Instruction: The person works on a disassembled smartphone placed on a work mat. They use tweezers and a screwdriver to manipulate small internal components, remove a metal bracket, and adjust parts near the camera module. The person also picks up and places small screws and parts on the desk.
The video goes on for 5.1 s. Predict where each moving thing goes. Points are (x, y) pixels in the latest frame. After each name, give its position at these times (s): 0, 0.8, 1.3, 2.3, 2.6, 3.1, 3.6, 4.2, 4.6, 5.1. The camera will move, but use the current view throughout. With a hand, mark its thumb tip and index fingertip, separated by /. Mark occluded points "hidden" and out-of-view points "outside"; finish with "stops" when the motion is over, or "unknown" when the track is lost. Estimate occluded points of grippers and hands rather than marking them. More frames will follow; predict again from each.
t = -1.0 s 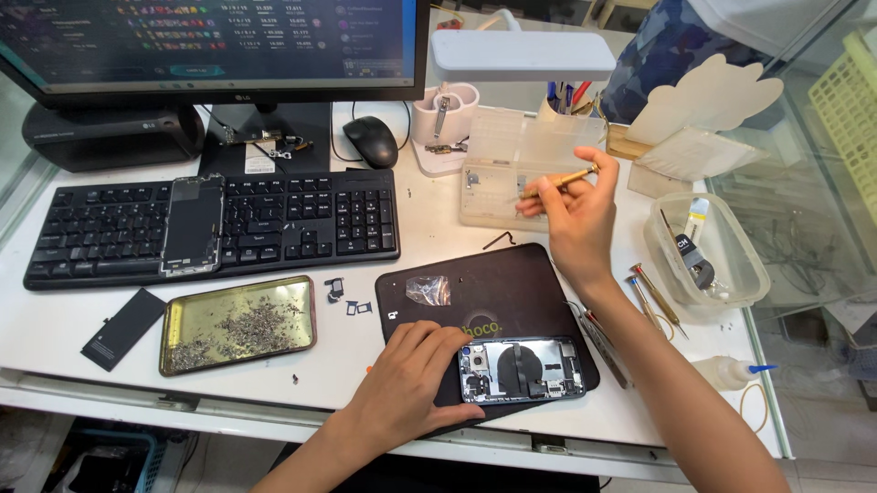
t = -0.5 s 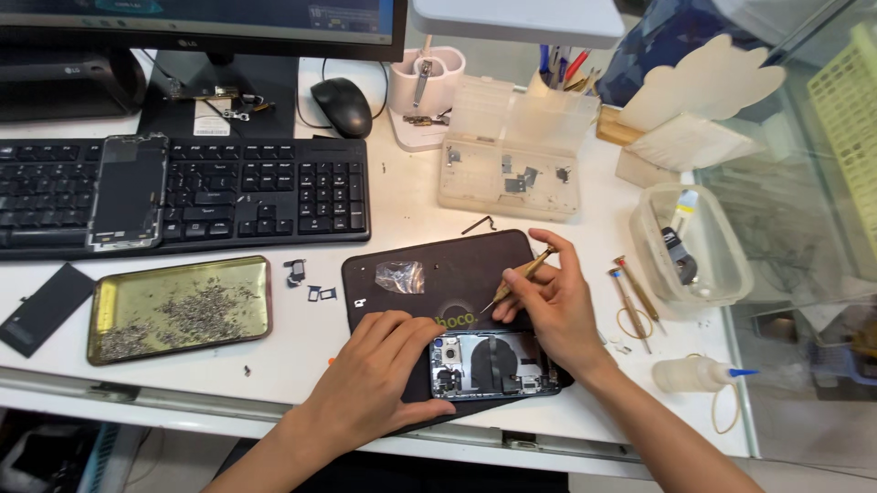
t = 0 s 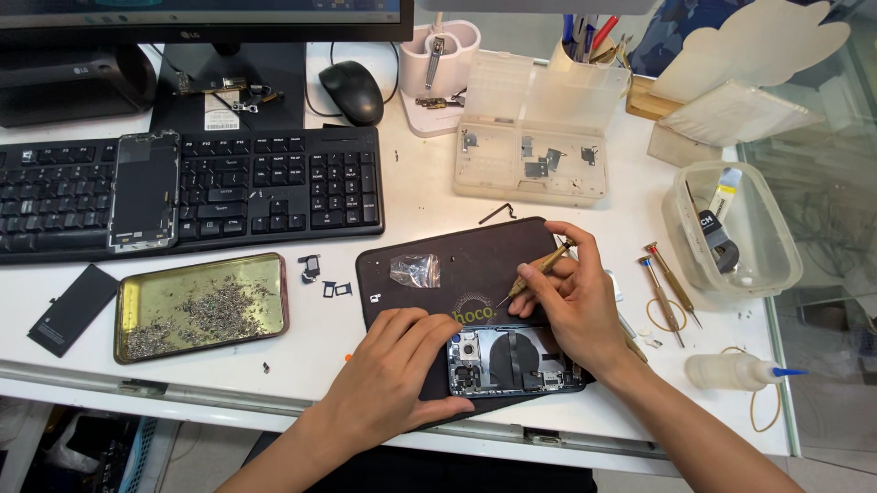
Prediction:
gold precision screwdriver: (536, 271) (535, 271) (534, 272) (533, 272) (532, 311) (492, 314) (488, 315) (477, 320) (480, 325) (475, 328)
right hand: (527, 271)/(545, 226) (529, 269)/(544, 225) (528, 270)/(543, 227) (526, 271)/(541, 228) (512, 316)/(546, 264) (483, 324)/(503, 280) (476, 328)/(492, 283) (470, 343)/(455, 315) (472, 353)/(456, 328) (485, 366)/(472, 352)

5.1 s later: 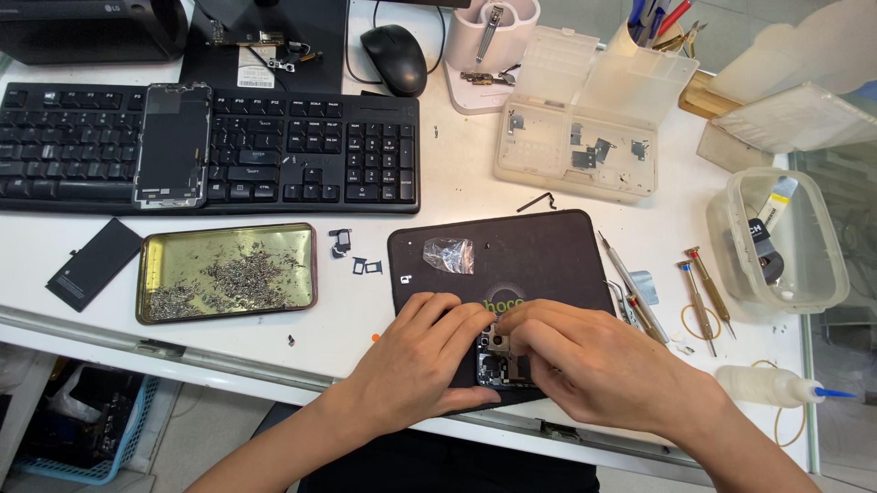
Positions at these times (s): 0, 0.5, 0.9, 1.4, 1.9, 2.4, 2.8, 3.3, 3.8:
gold precision screwdriver: (525, 321) (519, 324) (521, 325) (523, 326) (526, 327) (631, 141) (589, 107) (595, 213) (547, 298)
left hand: (493, 406)/(487, 319) (493, 404)/(486, 317) (492, 404)/(485, 320) (492, 404)/(485, 317) (494, 403)/(484, 318) (497, 402)/(486, 317) (498, 401)/(487, 318) (500, 383)/(486, 313) (489, 332)/(483, 322)
right hand: (531, 361)/(520, 347) (504, 339)/(521, 321) (512, 343)/(515, 324) (508, 339)/(518, 323) (516, 344)/(502, 294) (619, 130)/(661, 100) (585, 96)/(610, 78) (592, 207)/(609, 179) (550, 295)/(555, 259)

